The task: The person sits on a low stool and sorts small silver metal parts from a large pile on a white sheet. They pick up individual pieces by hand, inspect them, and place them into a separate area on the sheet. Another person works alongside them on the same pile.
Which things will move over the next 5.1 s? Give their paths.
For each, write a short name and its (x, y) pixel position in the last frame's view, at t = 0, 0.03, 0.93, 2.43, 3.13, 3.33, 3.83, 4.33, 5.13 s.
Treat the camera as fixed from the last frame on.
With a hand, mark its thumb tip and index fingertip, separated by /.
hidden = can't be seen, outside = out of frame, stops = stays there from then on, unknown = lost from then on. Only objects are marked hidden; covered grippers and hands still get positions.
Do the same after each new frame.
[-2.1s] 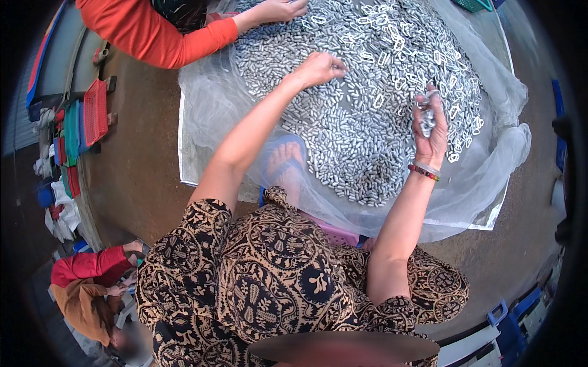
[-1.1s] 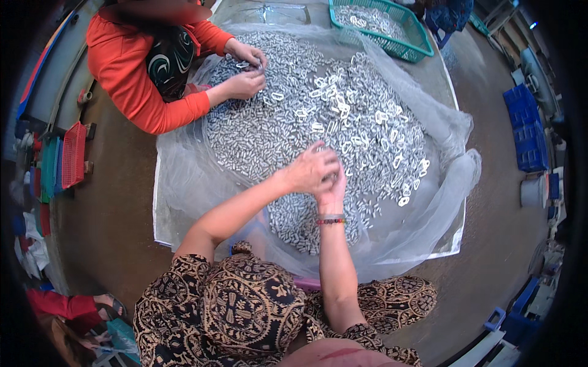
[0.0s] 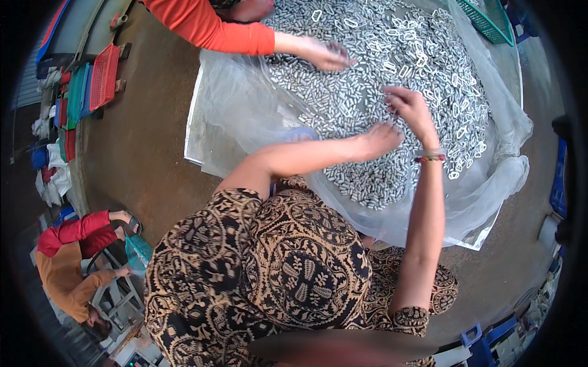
bunch of silver oval metal loops: (393, 106) (386, 105) (365, 114) (372, 110) (434, 149) (391, 145) (453, 162) (438, 144) (411, 117)
bunch of silver oval metal loops: hidden hidden hidden hidden hidden hidden hidden (345, 76) (339, 89)
left hand: (389, 142)/(395, 136) (386, 146)/(392, 140) (356, 110)/(359, 99) (366, 100)/(369, 97) (381, 78)/(379, 74) (381, 78)/(377, 79) (385, 92)/(378, 85) (356, 65)/(354, 75) (348, 102)/(344, 89)
right hand: (391, 98)/(384, 90) (384, 99)/(378, 91) (366, 111)/(364, 101) (371, 117)/(368, 105) (430, 134)/(428, 137) (381, 142)/(391, 140) (465, 157)/(457, 153) (454, 156)/(462, 157) (400, 117)/(402, 111)

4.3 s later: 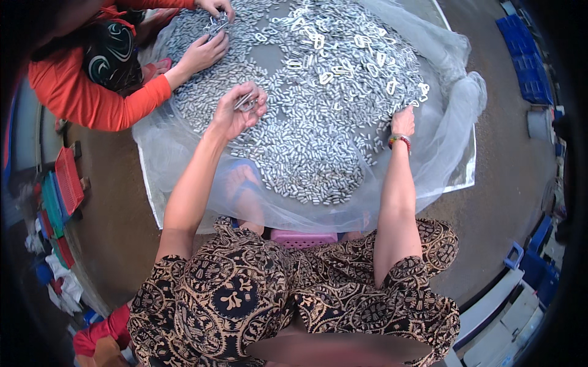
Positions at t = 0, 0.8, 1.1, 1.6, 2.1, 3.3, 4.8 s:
bunch of silver oval metal loops: (372, 113) (333, 103) (322, 133) (335, 117) (327, 127) (329, 109) (317, 107)
bunch of silver oval metal loops: (245, 102) (256, 113) (259, 112) (263, 110) hidden (271, 112) (228, 120)
left hand: (250, 87)/(253, 97) (269, 120)/(261, 110) (281, 117)/(273, 111) (273, 100)/(276, 106) (289, 128)/(277, 126) (282, 115)/(275, 108) (231, 103)/(236, 106)
right hand: (401, 114)/(409, 110) (322, 108)/(323, 101) (313, 133)/(322, 126) (336, 98)/(334, 112) (311, 127)/(323, 124) (324, 106)/(326, 104) (301, 108)/(305, 106)

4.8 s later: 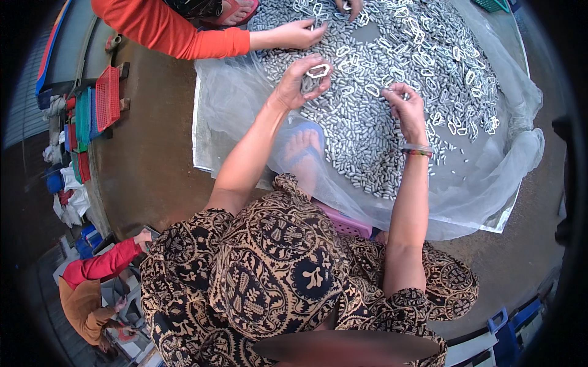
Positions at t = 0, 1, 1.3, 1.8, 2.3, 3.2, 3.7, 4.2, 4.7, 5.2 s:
bunch of silver oval metal loops: (402, 98) (383, 97) (401, 109) (395, 103) (397, 108) (398, 84) hidden hidden hidden hidden
bunch of silver oval metal loops: (314, 77) (328, 81) (343, 91) (384, 71) hidden hidden hidden hidden hidden hidden
left hand: (323, 62)/(326, 67) (335, 69)/(349, 65) (346, 96)/(346, 85) (388, 69)/(383, 69) (356, 71)/(357, 56) (363, 81)/(365, 62) (343, 89)/(347, 72) (356, 82)/(362, 72) (386, 68)/(386, 68) (381, 94)/(389, 85)
right hand: (387, 94)/(391, 93) (375, 93)/(381, 89) (398, 86)/(396, 90) (411, 97)/(399, 81) (402, 93)/(396, 79) (410, 73)/(399, 63) (473, 12)/(469, 12) (420, 135)/(428, 133) (443, 123)/(445, 100) (403, 107)/(404, 96)

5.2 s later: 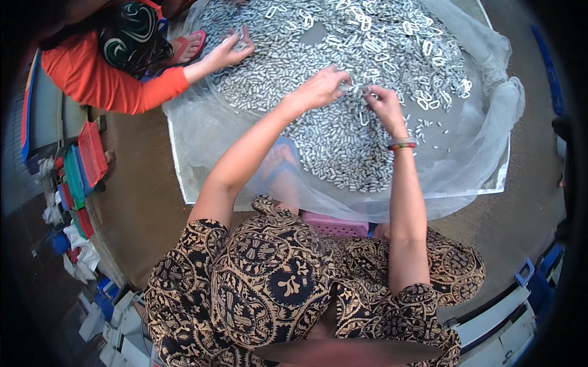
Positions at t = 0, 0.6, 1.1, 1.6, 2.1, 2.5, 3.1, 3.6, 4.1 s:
bunch of silver oval metal loops: (369, 95) (372, 112) (378, 97) (357, 96) (388, 101) (368, 89) (366, 98) (360, 89) (355, 112)
bunch of silver oval metal loops: (346, 85) (313, 84) (277, 76) (295, 95) (297, 89) (296, 92) (308, 97) (275, 80) (290, 79)
left hand: (342, 92)/(348, 80) (314, 82)/(314, 76) (268, 69)/(284, 71) (304, 96)/(294, 91) (306, 87)/(304, 87) (295, 96)/(295, 92) (317, 100)/(310, 93) (289, 82)/(286, 83) (298, 78)/(302, 75)
right hand: (368, 98)/(367, 86) (368, 118)/(371, 109) (378, 88)/(382, 86) (349, 99)/(354, 88) (397, 74)/(386, 89) (404, 72)/(367, 55) (358, 78)/(353, 74) (351, 79)/(349, 78) (342, 101)/(336, 96)

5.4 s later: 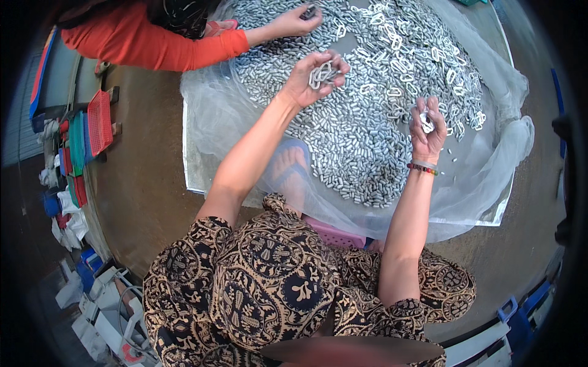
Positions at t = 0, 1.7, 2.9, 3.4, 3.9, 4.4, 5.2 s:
bunch of silver oval metal loops: (426, 122) (404, 116) (376, 98) (378, 97) (382, 105) hidden hidden
bunch of silver oval metal loops: (322, 74) (334, 81) hidden hidden hidden hidden hidden
left hand: (330, 55)/(343, 61) (348, 85)/(335, 84) (347, 109)/(372, 80) (348, 106)/(371, 75) (336, 93)/(344, 74) (348, 99)/(350, 90) (327, 86)/(327, 78)
right hand: (434, 112)/(431, 108) (401, 92)/(396, 102) (388, 85)/(377, 78) (390, 87)/(379, 78) (400, 94)/(383, 86) (431, 131)/(432, 128) (421, 116)/(419, 113)

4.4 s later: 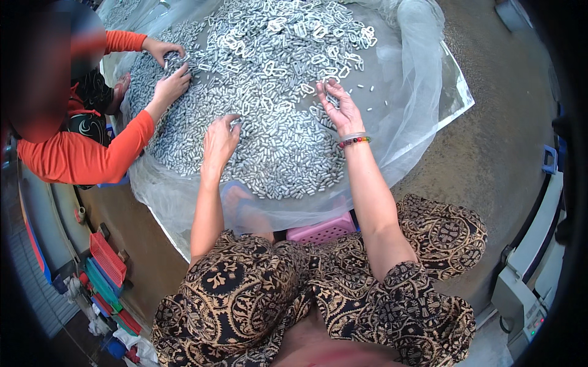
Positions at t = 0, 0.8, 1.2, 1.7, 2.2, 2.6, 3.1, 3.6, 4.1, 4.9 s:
silver oval metal loop: hidden hidden hidden hidden (262, 124) (255, 122) (251, 137) (250, 145) (271, 152) (262, 152)
left hand: (236, 125)/(235, 117) (216, 129)/(214, 122) (209, 138)/(208, 131) (206, 147)/(205, 140) (244, 117)/(238, 101) (244, 121)/(242, 112) (240, 140)/(240, 135) (241, 153)/(241, 144) (250, 149)/(247, 144) (239, 149)/(236, 145)
right hand: (328, 86)/(330, 82) (310, 83)/(308, 81) (366, 28)/(367, 27) (354, 23)/(354, 24) (252, 114)/(251, 110) (252, 114)/(253, 110) (244, 140)/(237, 131) (242, 126)/(234, 135) (255, 133)/(254, 136) (248, 141)/(249, 146)

